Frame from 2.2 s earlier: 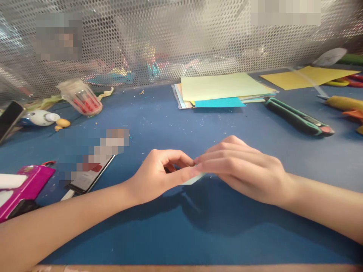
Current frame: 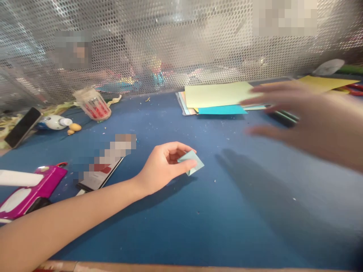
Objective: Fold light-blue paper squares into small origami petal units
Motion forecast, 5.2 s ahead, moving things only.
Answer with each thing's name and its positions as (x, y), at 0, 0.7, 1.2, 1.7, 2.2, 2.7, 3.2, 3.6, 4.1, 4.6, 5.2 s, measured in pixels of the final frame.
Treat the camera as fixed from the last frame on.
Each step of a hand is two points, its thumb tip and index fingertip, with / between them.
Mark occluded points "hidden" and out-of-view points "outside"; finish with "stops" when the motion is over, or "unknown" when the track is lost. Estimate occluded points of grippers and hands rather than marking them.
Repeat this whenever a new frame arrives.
light-blue folded origami paper: (192, 162) (190, 157) (191, 158) (192, 163) (190, 160) (189, 158) (191, 151) (191, 151) (190, 149) (192, 154) (191, 146)
left hand: (200, 164)/(195, 157) (198, 157)/(192, 154) (199, 157)/(189, 156) (203, 162)/(191, 160) (201, 160)/(189, 158) (196, 156)/(188, 155) (195, 153)/(195, 149) (196, 156)/(195, 149) (198, 160)/(195, 146) (195, 160)/(190, 155) (193, 155)/(185, 147)

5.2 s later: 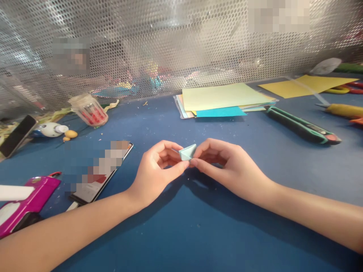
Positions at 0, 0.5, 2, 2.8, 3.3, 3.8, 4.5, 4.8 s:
light-blue folded origami paper: (188, 153) (188, 155) (193, 158) (191, 158) (192, 159) (196, 163) stops
left hand: (190, 162)/(182, 154) (189, 163)/(183, 164) (194, 165)/(197, 160) (193, 165)/(191, 153) (193, 163)/(186, 138) (193, 165)/(174, 161) (196, 176)/(198, 173) (199, 178)/(190, 170)
right hand: (190, 164)/(197, 164) (196, 160)/(194, 162) (191, 163)/(200, 175) (192, 164)/(204, 174) (195, 162)/(205, 174) (198, 168)/(212, 174) stops

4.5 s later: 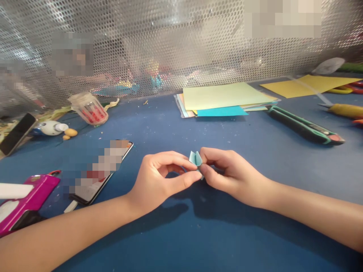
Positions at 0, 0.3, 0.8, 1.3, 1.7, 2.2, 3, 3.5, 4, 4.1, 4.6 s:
light-blue folded origami paper: (196, 161) (196, 162) (194, 160) (192, 160) (192, 160) (191, 158) (193, 158) (192, 160) (194, 168) (195, 170) (196, 161)
left hand: (197, 176)/(199, 173) (200, 178)/(191, 170) (192, 165)/(185, 157) (188, 166)/(184, 156) (194, 164)/(187, 156) (194, 161)/(186, 158) (192, 161)/(197, 160) (195, 166)/(193, 166) (202, 177)/(187, 170) (204, 179)/(187, 170) (193, 162)/(195, 159)
right hand: (199, 171)/(213, 177) (200, 169)/(215, 177) (203, 166)/(209, 172) (203, 164)/(195, 160) (199, 164)/(191, 162) (195, 164)/(191, 158) (192, 160)/(200, 153) (192, 160)/(194, 150) (194, 169)/(191, 159) (194, 171)/(194, 162) (191, 165)/(196, 165)

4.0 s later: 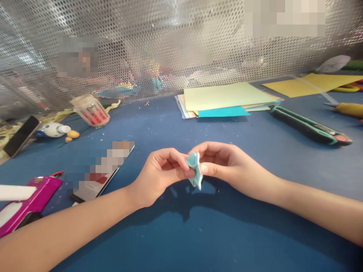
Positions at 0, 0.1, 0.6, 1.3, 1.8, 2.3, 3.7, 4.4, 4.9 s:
light-blue folded origami paper: (195, 171) (196, 173) (197, 163) (192, 160) (188, 157) (188, 158) (190, 164) (191, 171) (192, 161)
left hand: (204, 180)/(188, 172) (205, 182)/(188, 172) (195, 164)/(196, 161) (194, 156)/(198, 150) (193, 154)/(198, 150) (196, 157)/(198, 151) (195, 161)/(191, 139) (200, 169)/(194, 141) (195, 162)/(192, 142)
right hand: (195, 172)/(192, 161) (195, 174)/(196, 164) (192, 167)/(197, 167) (202, 167)/(194, 162) (202, 161)/(190, 155) (198, 165)/(192, 155) (207, 163)/(184, 165) (210, 168)/(198, 185) (203, 162)/(196, 157)

